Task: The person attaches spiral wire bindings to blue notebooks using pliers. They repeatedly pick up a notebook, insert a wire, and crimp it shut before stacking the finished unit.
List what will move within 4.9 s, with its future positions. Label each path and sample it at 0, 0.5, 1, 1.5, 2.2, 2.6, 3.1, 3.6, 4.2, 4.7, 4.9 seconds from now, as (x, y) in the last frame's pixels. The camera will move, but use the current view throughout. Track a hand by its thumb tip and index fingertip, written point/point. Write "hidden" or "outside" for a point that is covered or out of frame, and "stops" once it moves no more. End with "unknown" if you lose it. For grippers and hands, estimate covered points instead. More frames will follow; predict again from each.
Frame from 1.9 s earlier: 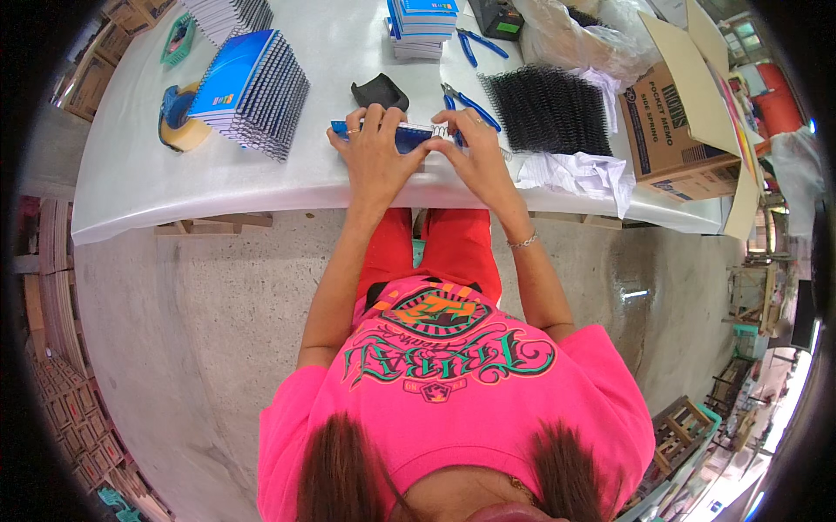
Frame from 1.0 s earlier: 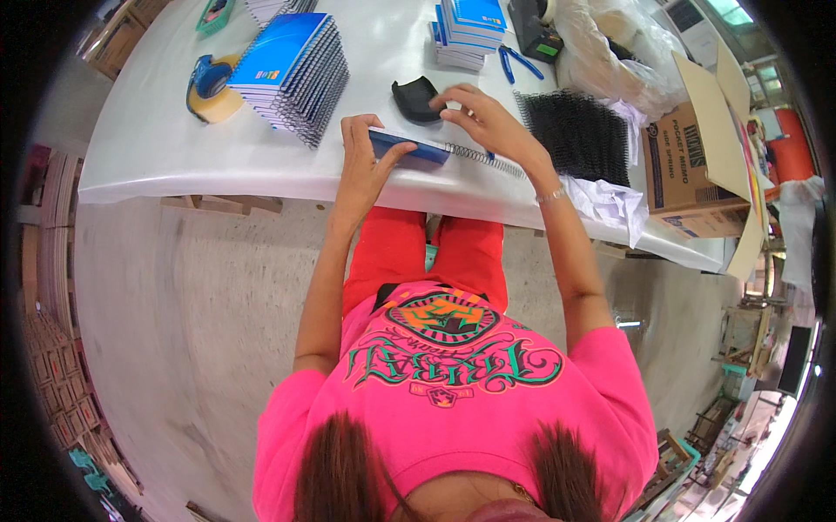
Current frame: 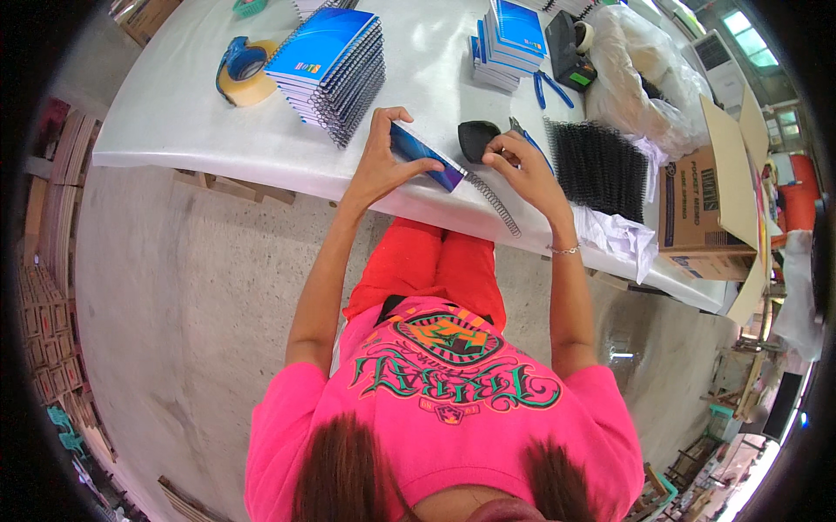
blue pocket notebook: (426, 155) (422, 158) (424, 159) (425, 159) (427, 163) (424, 163) (421, 158) (419, 157) (448, 146) (452, 152) (455, 152)
black rubber pad: (479, 140) (494, 165) (495, 167) (484, 150) (471, 166) (467, 138) (442, 144) (431, 134) (440, 123) stops
blue-handled pliers: (525, 141) (525, 141) (525, 141) (525, 141) (525, 141) (525, 141) (525, 141) (525, 141) (519, 149) (492, 189) (441, 189)
black spiral wire coil: (492, 201) (490, 203) (488, 208) (479, 195) (473, 191) (450, 183) (453, 177) (440, 168) (460, 134) (464, 137) (465, 138)
left hand: (440, 171)/(406, 120) (442, 178)/(398, 104) (443, 186)/(399, 104) (441, 181)/(399, 106) (440, 179)/(404, 115) (439, 185)/(407, 116) (438, 182)/(407, 112) (439, 183)/(407, 112) (417, 137)/(412, 123) (426, 149)/(425, 136) (423, 155)/(425, 139)
right hand: (486, 161)/(488, 154) (549, 166)/(512, 179) (506, 170)/(518, 176) (492, 163)/(497, 168) (484, 176)/(495, 175) (468, 153)/(481, 153) (453, 162)/(465, 160) (435, 155)/(453, 155) (508, 161)/(534, 132) (474, 187)/(496, 153) (432, 201)/(443, 166)

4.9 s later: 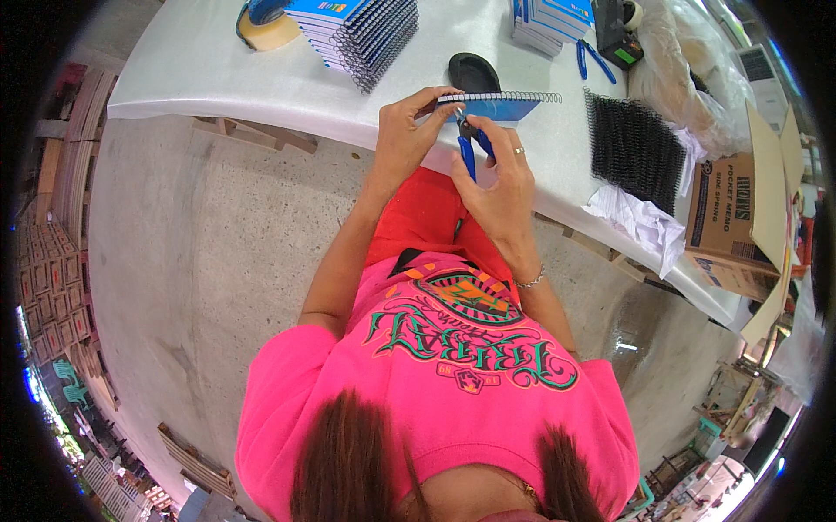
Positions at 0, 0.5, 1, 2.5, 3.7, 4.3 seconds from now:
blue pocket notebook: (489, 108) (490, 108) (491, 107) outside stops
blue pocket notebook: (568, 5) (568, 5) (568, 5) (568, 5) (568, 5) (584, 24)
blue-handled pliers: (470, 141) (461, 140) (465, 154) (564, 113) (572, 116) (572, 116)
black spiral wire coil: (500, 95) (500, 97) (499, 97) outside hidden outside
left hand: (454, 108)/(457, 92) (448, 111)/(455, 97) (445, 115)/(454, 98) outside outside (493, 63)/(488, 34)
right hand: (459, 156)/(474, 120) (453, 152)/(465, 120) (451, 155)/(461, 130) (548, 112)/(556, 96) (579, 9)/(595, 16) (568, 50)/(581, 44)

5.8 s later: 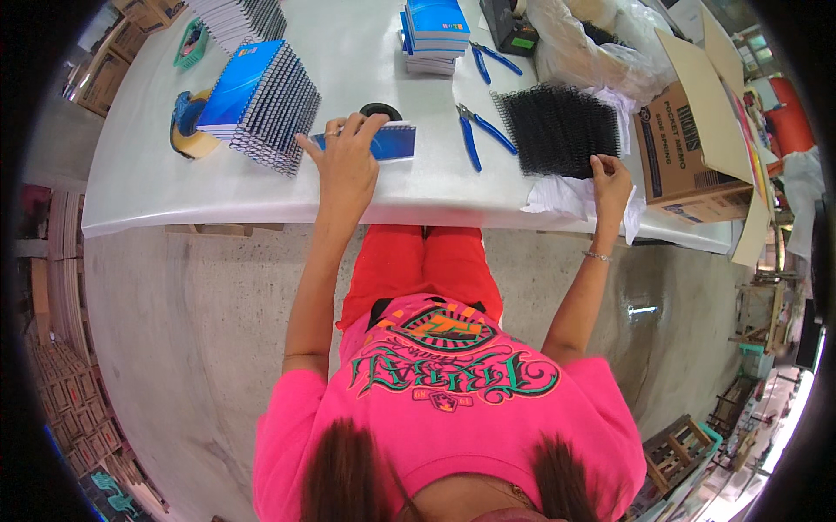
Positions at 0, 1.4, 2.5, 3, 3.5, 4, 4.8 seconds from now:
blue pocket notebook: (370, 144) (383, 163) (385, 161) (383, 163) (386, 159) (368, 172) (383, 163)
black rubber pad: (380, 115) (380, 115) (380, 115) (380, 115) (380, 115) (380, 115) (426, 125)
black spiral wire coil: hidden (593, 138) (454, 160) (448, 150) (452, 146) (454, 182) (471, 185)
left hand: (357, 150)/(379, 123) (431, 167)/(409, 152) (432, 166)/(424, 130) (420, 156)/(422, 117) (402, 155)/(376, 115) (386, 178)/(349, 152) (402, 172)/(352, 117)
right hand: (592, 156)/(598, 158) (601, 132)/(603, 118) (442, 163)/(442, 153) (441, 152)/(444, 147) (435, 148)/(437, 144) (423, 153)/(409, 131) (440, 154)/(442, 130)

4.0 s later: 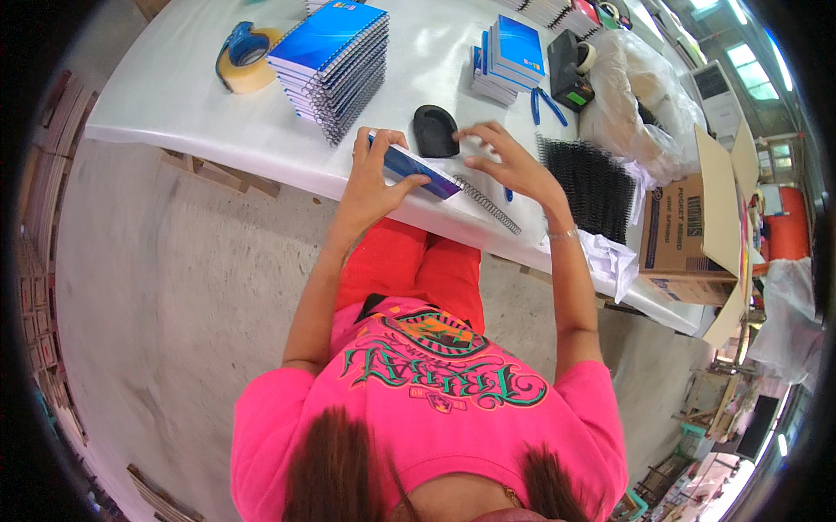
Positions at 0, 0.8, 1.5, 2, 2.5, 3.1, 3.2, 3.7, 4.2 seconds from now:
blue pocket notebook: (417, 168) (430, 164) (428, 168) (431, 166) (430, 168) (433, 173) stops
black rubber pad: (435, 132) (482, 144) (487, 175) (482, 165) (474, 160) (463, 153) (454, 150) (455, 151) (443, 142)
black spiral wire coil: (487, 204) (500, 211) (483, 206) (477, 199) (471, 195) (468, 189) (466, 189) (455, 185) (450, 177)
left hand: (424, 180)/(399, 143) (441, 179)/(413, 110) (444, 183)/(398, 99) (438, 181)/(410, 112) (437, 181)/(414, 117) (439, 183)/(418, 117) (438, 182)/(419, 117) (420, 158)/(425, 131) (420, 160)/(428, 121)
right hand: (465, 168)/(458, 143) (481, 175)/(486, 153) (499, 193)/(503, 182) (491, 185)/(497, 182) (474, 186)/(483, 178) (472, 172)/(476, 167) (465, 171)/(470, 168) (471, 167)/(473, 159) (450, 158)/(457, 148)

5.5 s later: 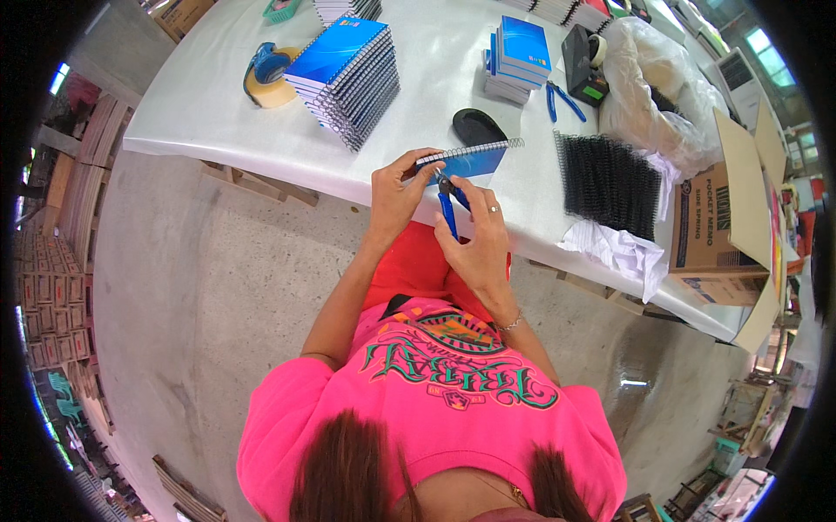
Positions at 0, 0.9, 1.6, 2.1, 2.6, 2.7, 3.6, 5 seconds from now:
blue pocket notebook: (465, 162) (467, 163) (357, 44) (331, 47) stops
blue pocket notebook: (525, 42) (525, 42) (525, 42) (525, 42) (525, 42) (525, 42) (547, 41) (445, 163)
blue-handled pliers: (451, 202) (435, 205) (534, 154) (531, 156) stops
black spiral wire coil: (472, 150) (472, 150) (331, 18) (307, 34) (315, 35) (313, 36) hidden hidden
left hand: (438, 166)/(437, 153) (431, 173)/(436, 159) (317, 41)/(310, 33) (295, 48)/(289, 56) (302, 48)/(298, 56) (298, 50)/(295, 57) (460, 125)/(457, 109) (478, 177)/(450, 153)
right hand: (444, 217)/(459, 180) (431, 214)/(441, 184) (525, 152)/(540, 137) (518, 156)/(531, 139) (532, 125)/(545, 110) (537, 104)/(551, 91) (558, 57)/(566, 58) (632, 219)/(638, 221)

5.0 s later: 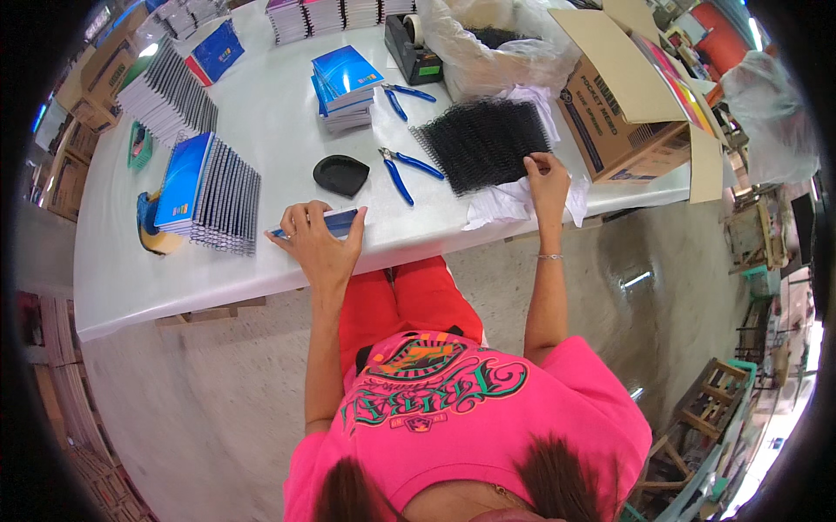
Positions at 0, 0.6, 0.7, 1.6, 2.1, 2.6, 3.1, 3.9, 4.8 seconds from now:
blue pocket notebook: (321, 226) (320, 224) (320, 225) (318, 223) (315, 224) (311, 221) (303, 230) (301, 232) (312, 234)
black rubber pad: (341, 175) (341, 175) (341, 175) (341, 175) (341, 175) (341, 175) (341, 175) (367, 187) (371, 210)
black spiral wire coil: hidden (474, 156) (434, 170) (380, 200) (373, 196) (379, 190) (385, 212) (392, 228) (389, 230)
left hand: (362, 215)/(327, 209) (360, 212)/(334, 205) (361, 213)/(335, 206) (370, 214)/(342, 204) (355, 209)/(339, 199) (326, 210)/(299, 195) (327, 219)/(296, 207) (340, 228)/(296, 205) (351, 231)/(288, 185)
right hand: (528, 159)/(534, 157) (470, 149)/(463, 142) (420, 177)/(416, 168) (374, 203)/(369, 197) (367, 198)/(368, 193) (363, 195)/(365, 190) (376, 179)/(360, 164) (381, 170)/(378, 184) (384, 194)/(387, 201)

